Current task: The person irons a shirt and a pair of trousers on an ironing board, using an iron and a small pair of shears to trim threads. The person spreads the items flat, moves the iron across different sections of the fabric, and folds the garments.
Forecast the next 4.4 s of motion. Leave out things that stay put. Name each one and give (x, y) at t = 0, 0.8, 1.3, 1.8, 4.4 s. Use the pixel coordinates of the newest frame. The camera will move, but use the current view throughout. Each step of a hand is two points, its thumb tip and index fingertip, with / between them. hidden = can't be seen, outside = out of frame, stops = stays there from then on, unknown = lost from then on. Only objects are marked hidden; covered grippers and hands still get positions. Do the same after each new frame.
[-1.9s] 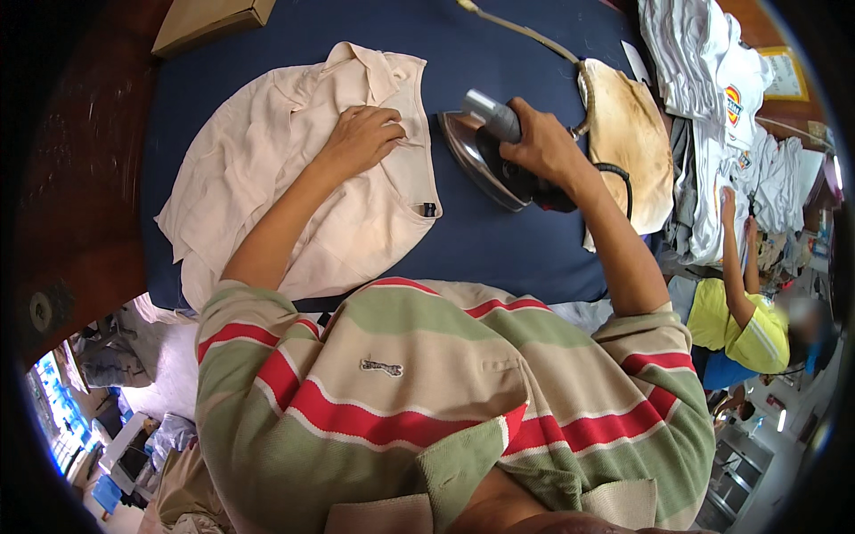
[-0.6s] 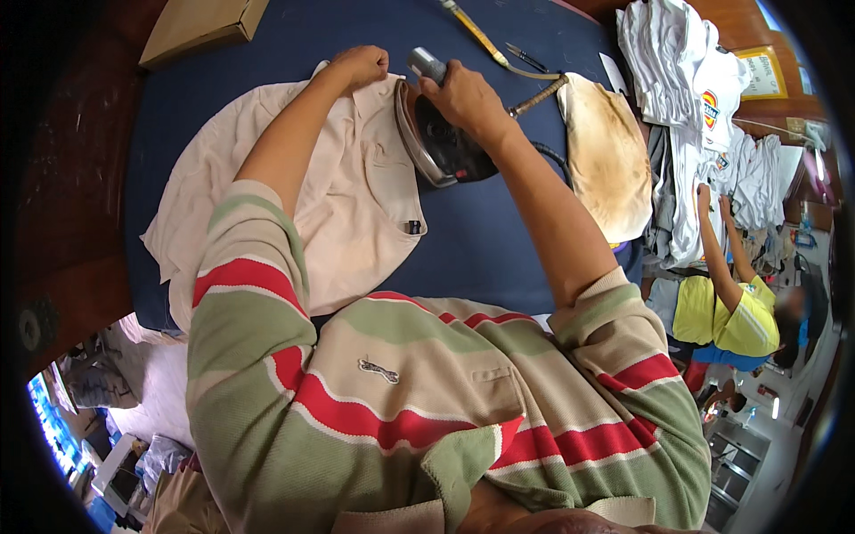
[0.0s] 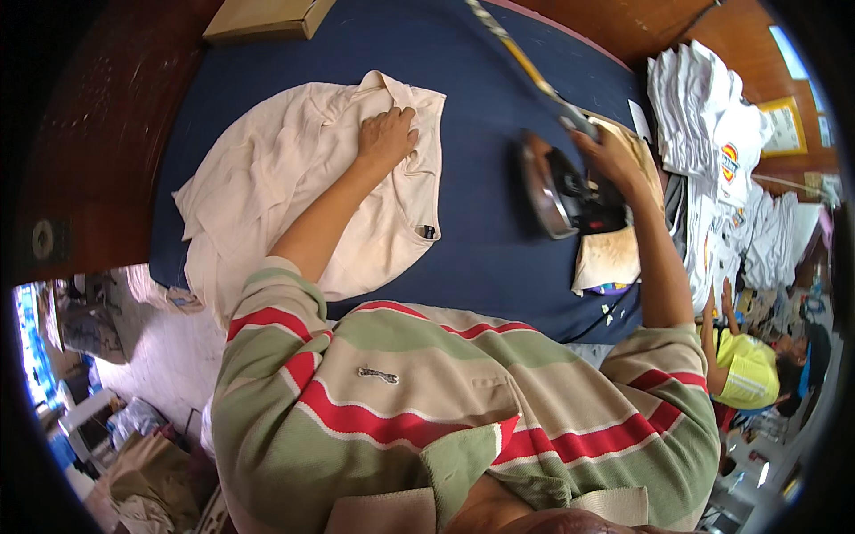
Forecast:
steam iron: (568, 187) (631, 197) stops
beige long-sleeved shirt: (310, 187) (304, 197) (283, 239) (263, 238) (193, 221)
left hand: (413, 126)/(407, 118) (362, 138)/(366, 127) (341, 261)/(350, 252) (337, 235)/(333, 225) unknown
right hand: (571, 133)/(584, 135) (413, 125)/(425, 108) (368, 238)/(363, 233) (346, 228)/(344, 218) outside

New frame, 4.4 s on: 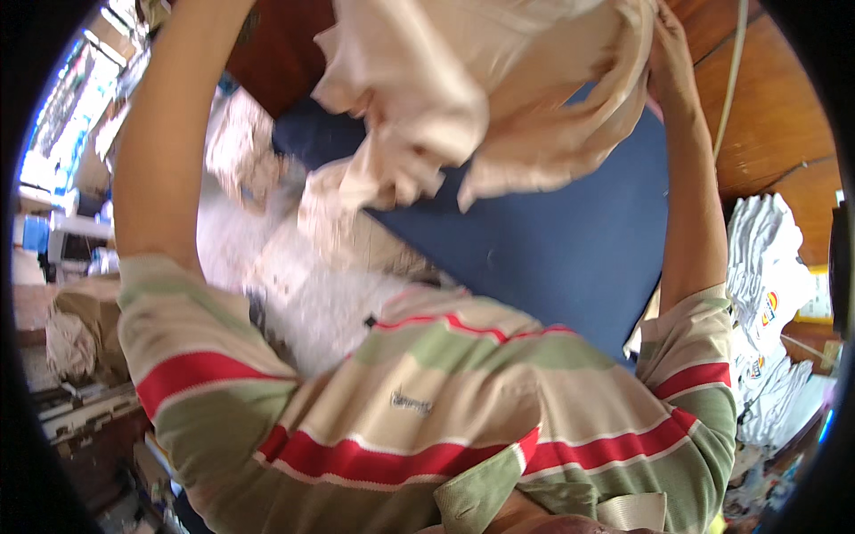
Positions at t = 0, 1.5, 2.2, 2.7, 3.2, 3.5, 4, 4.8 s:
steam iron: (695, 292) (695, 292) (695, 292) (695, 292) (695, 292) (694, 290) (692, 278) (605, 198)
beige long-sleeved shirt: (461, 87) (518, 90) (508, 155) (497, 149) (495, 152) (501, 154) (496, 151) (489, 167)
right hand: (625, 2)/outside (689, 164)/(684, 155) (595, 275)/(594, 272) (629, 225)/(633, 225) (608, 271)/(623, 247) (708, 285)/(731, 285) (705, 262)/(709, 261) (606, 193)/(608, 177)

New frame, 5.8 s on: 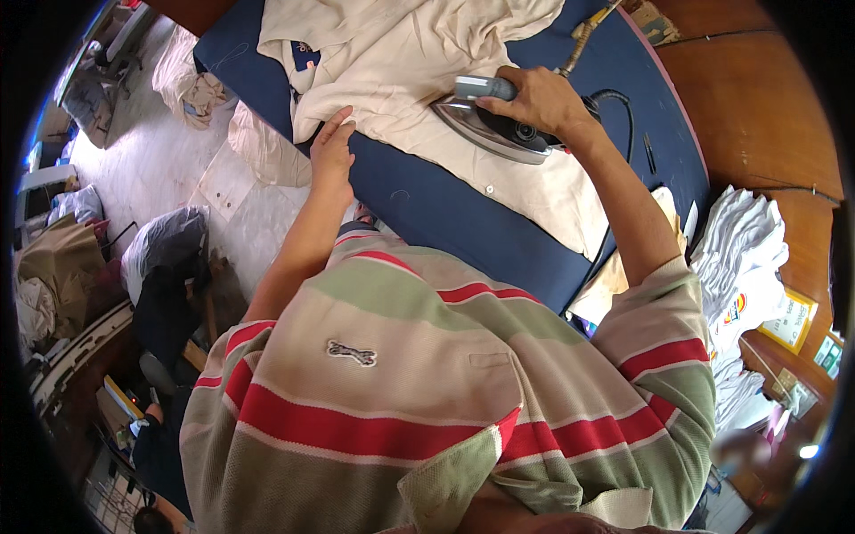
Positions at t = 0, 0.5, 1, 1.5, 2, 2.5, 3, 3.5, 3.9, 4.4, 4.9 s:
steam iron: (494, 124) (444, 134) (483, 145) (513, 124) (558, 105) (528, 148) (637, 223) (650, 235) stops
beige long-sleeved shirt: (407, 67) (404, 57) (412, 65) (407, 61) (407, 61) (407, 61) (430, 58) (470, 69) (470, 76) outside hidden
left hand: (356, 122)/(355, 111) (338, 130)/(335, 124) (342, 101)/(336, 94) (456, 123)/(447, 101) (449, 142)/(446, 105) (417, 147)/(416, 109) (376, 118)/(387, 117) (470, 274)/(456, 266) (328, 134)/(321, 140) outside unknown
right hand: (481, 104)/(500, 84) (414, 123)/(433, 96) (469, 136)/(490, 116) (492, 95)/(518, 90) (540, 67)/(563, 68) (507, 144)/(521, 122) (648, 204)/(671, 198) (594, 100)/(594, 66) outside unknown

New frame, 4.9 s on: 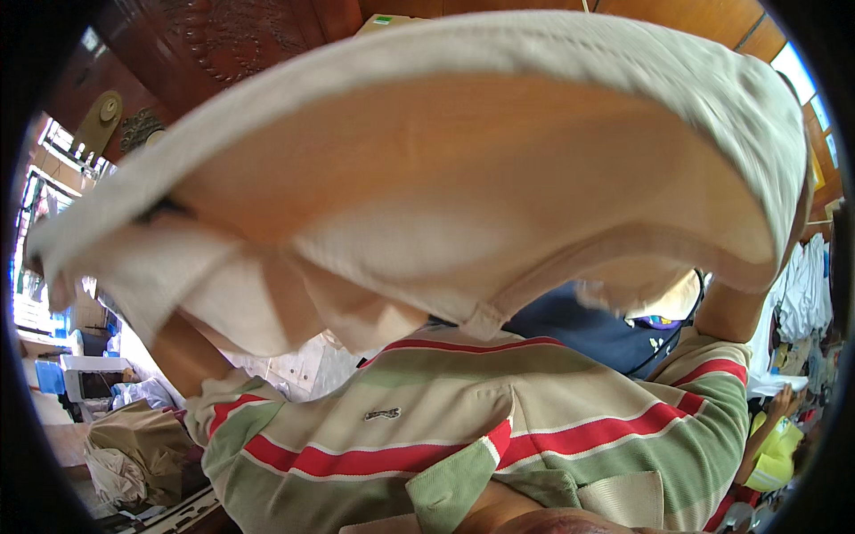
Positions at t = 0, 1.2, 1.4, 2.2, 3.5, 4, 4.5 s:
steam iron: (632, 217) (632, 217) (632, 217) (624, 219) (672, 235) stops
beige long-sleeved shirt: (414, 174) (412, 252) (414, 247) (449, 240) (451, 250) (422, 154) (435, 150)
left hand: (79, 229)/(73, 220) (407, 234)/(404, 218) (402, 245)/(396, 228) (420, 227)/(414, 204) (377, 148)/(384, 149) (98, 158)/(96, 176) (265, 23)/(255, 31)
right hand: (781, 111)/(752, 76) (453, 193)/(444, 189) (432, 213)/(416, 198) (620, 175)/(651, 161) (567, 312)/(553, 289) (686, 155)/(695, 128) (657, 204)/(655, 195)

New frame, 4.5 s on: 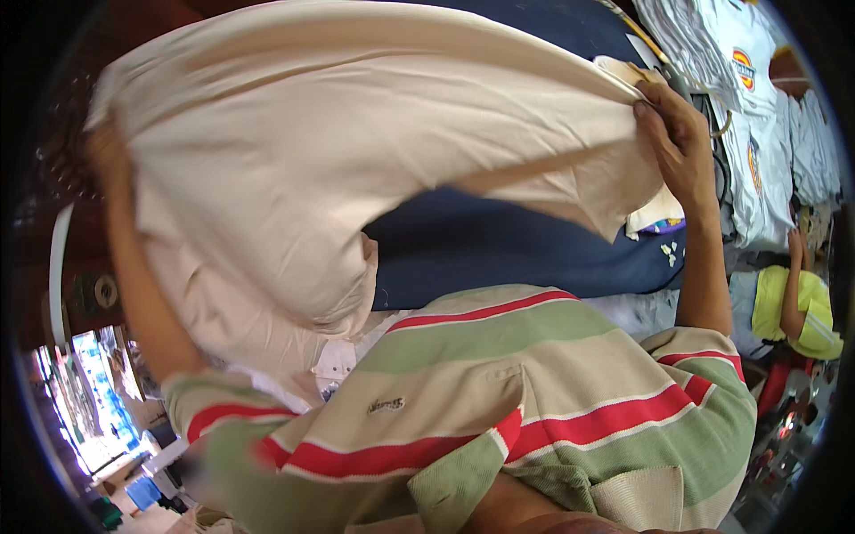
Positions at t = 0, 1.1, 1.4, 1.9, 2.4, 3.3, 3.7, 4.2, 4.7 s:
steam iron: (668, 121) (668, 121) (668, 121) (668, 121) (668, 121) (668, 121) (674, 126) (491, 128) (425, 133)
beige long-sleeved shirt: (321, 147) (385, 180) (389, 163) (383, 170) (383, 167) (366, 183) (366, 183) (366, 183) (354, 194)
left hand: (118, 117)/(117, 125) (372, 100)/(378, 86) (376, 90)/(378, 80) (403, 120)/(397, 95) (437, 201)/(434, 193) (443, 165)/(434, 142) (438, 128)/(439, 100) (385, 99)/(382, 74) (345, 118)/(343, 107)
right hand: (639, 108)/(632, 94) (563, 136)/(566, 128) (567, 127)/(571, 114) (533, 160)/(537, 126) (545, 205)/(548, 196) (627, 64)/(642, 37) (679, 98)/(685, 100) (488, 108)/(477, 77) (401, 107)/(412, 81)

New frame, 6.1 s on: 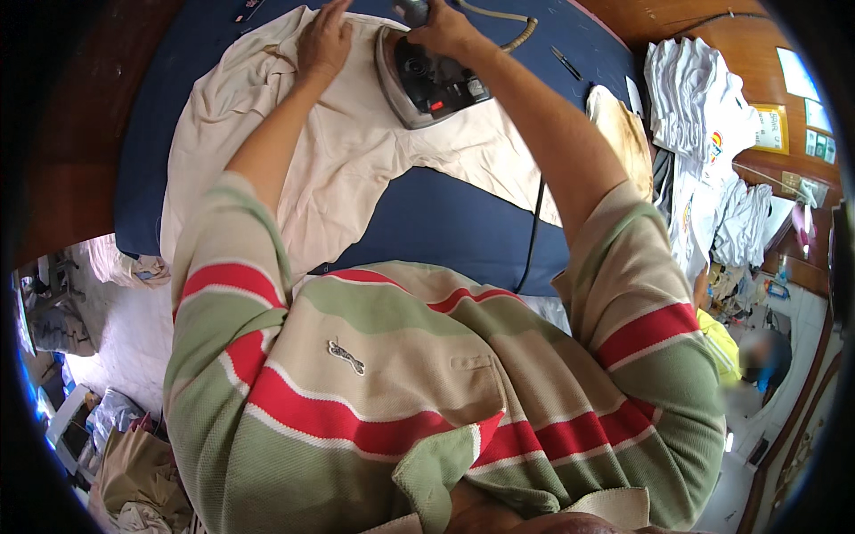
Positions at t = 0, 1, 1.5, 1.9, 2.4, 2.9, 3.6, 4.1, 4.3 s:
steam iron: (425, 75) (489, 192) (425, 82) (417, 125) (412, 85) (425, 60) (499, 126) (465, 105) (477, 158)
beige long-sleeved shirt: (327, 140) (309, 144) (297, 146) (288, 158) (306, 151) (326, 147) (325, 131) stops
left hand: (351, 24)/(351, 0) (386, 148)/(375, 141) (388, 174)/(382, 165) (381, 181)/(371, 179) (331, 70)/(316, 67) (319, 66)/(309, 69) (414, 63)/(412, 37) (389, 48)/(395, 25) (389, 49)/(395, 23)
right hand: (403, 40)/(422, 15) (498, 182)/(490, 147) (411, 37)/(428, 26) (404, 86)/(418, 61) (397, 48)/(405, 26) (408, 24)/(418, 9) (498, 72)/(519, 82) (443, 61)/(462, 64) (470, 125)/(487, 122)

